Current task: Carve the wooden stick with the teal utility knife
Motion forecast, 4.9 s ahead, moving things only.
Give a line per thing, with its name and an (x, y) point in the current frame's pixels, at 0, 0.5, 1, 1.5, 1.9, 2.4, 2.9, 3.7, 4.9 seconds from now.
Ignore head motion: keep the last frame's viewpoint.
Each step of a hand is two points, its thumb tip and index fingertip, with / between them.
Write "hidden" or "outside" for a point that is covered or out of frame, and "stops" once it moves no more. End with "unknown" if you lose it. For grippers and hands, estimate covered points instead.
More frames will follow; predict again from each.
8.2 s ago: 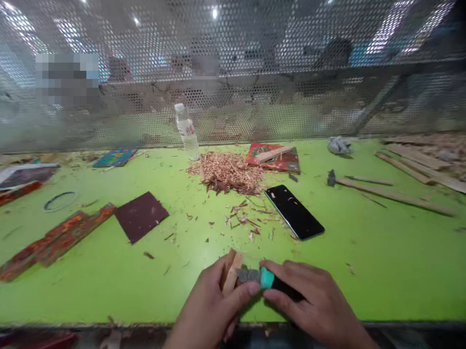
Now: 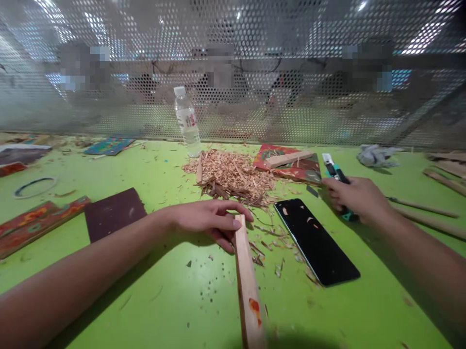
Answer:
teal and black utility knife: hidden hidden (340, 181) (304, 229) (280, 300) (285, 309) (282, 301) (284, 303) (303, 307)
wooden stick with orange paint spot: (248, 283) (246, 279) (246, 284) (243, 283) (240, 279) (242, 280) (242, 278) (236, 276) (236, 288)
left hand: (248, 226)/(250, 222) (247, 231)/(249, 228) (246, 230)/(250, 229) (247, 224)/(252, 230) (249, 228)/(254, 232) (258, 229)/(248, 238) (251, 222)/(249, 227) (255, 225)/(239, 240) (250, 228)/(237, 240)

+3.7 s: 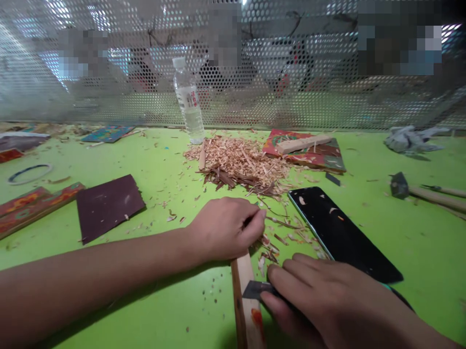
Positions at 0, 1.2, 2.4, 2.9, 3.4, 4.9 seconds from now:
teal and black utility knife: (306, 310) (329, 316) (316, 321) (326, 320) (320, 325) (315, 327)
wooden stick with orange paint spot: (244, 273) (244, 288) stops
left hand: (266, 215)/(247, 232) (260, 219)/(245, 233) (266, 216)/(245, 241) (266, 216)/(243, 243) (265, 216)/(242, 241) (269, 218)/(246, 239)
right hand: (270, 288)/(279, 303) (280, 307)/(297, 332) (276, 301)/(295, 326) (272, 305)/(291, 326) (277, 299)/(300, 330) (276, 307)/(300, 331)

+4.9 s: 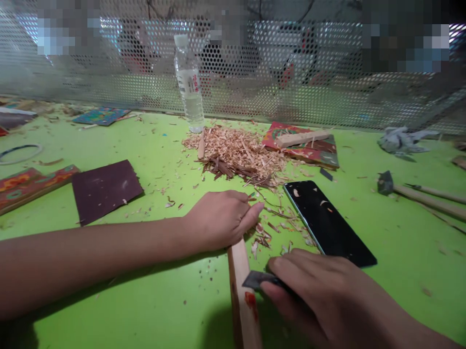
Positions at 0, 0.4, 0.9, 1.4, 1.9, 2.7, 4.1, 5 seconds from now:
teal and black utility knife: (299, 299) (309, 298) (310, 302) (312, 298) (328, 303) (299, 316) (327, 285) (299, 307)
wooden stick with orange paint spot: (240, 269) (242, 271) (245, 275) (245, 277) (246, 277) (245, 274) (246, 274) (236, 266)
left hand: (264, 206)/(241, 226) (266, 207)/(244, 227) (274, 210)/(246, 232) (270, 211)/(244, 231) (271, 213)/(243, 235) (270, 214)/(245, 230) (268, 212)/(243, 229) (261, 214)/(237, 226)
right hand: (266, 282)/(285, 303) (259, 288)/(280, 312) (264, 296)/(281, 312) (267, 307)/(274, 303) (275, 321)/(294, 324) (258, 320)/(257, 319) (308, 283)/(271, 265) (265, 319)/(267, 307)

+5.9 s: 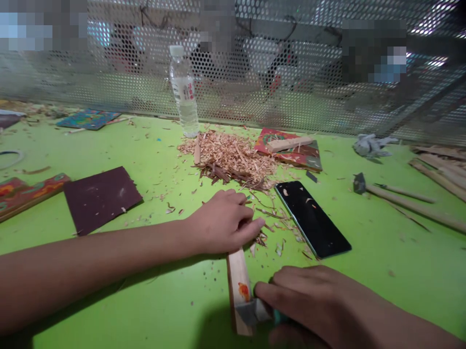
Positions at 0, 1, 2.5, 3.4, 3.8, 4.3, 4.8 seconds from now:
teal and black utility knife: (295, 321) (295, 318) (297, 315) (299, 322) (295, 315) (292, 303) (294, 302)
left hand: (264, 222)/(243, 232) (259, 210)/(244, 226) (259, 211)/(244, 228) (264, 215)/(247, 232) stops
right hand: (270, 334)/(273, 330) (262, 321)/(283, 336) (262, 311)/(285, 322) (267, 322)/(286, 333) (261, 320)/(271, 326) (252, 317)/(264, 321) (253, 304)/(264, 316)

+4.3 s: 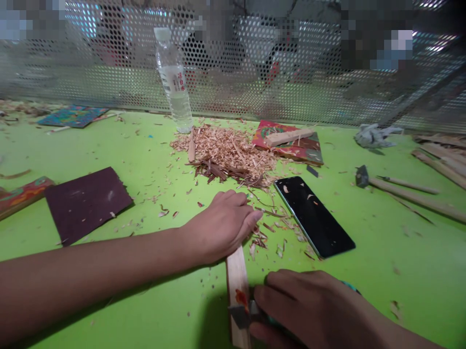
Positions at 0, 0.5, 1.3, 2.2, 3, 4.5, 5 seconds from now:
teal and black utility knife: (295, 308) (297, 309) (297, 300) (288, 286) (296, 294) (307, 314) (317, 293)
wooden stick with orange paint spot: (237, 272) (237, 273) (238, 273) (236, 274) (238, 270) (245, 260) (243, 260)
left hand: (263, 214)/(246, 232) (262, 214)/(245, 233) (262, 215)/(244, 233) (262, 214)/(244, 233) (258, 204)/(243, 224) (260, 209)/(242, 226) (261, 209)/(242, 224)
right hand: (253, 324)/(266, 328) (254, 313)/(266, 323) (257, 307)/(268, 317) (253, 308)/(272, 308) (255, 301)/(276, 312) (284, 301)/(287, 314) (284, 293)/(281, 297)

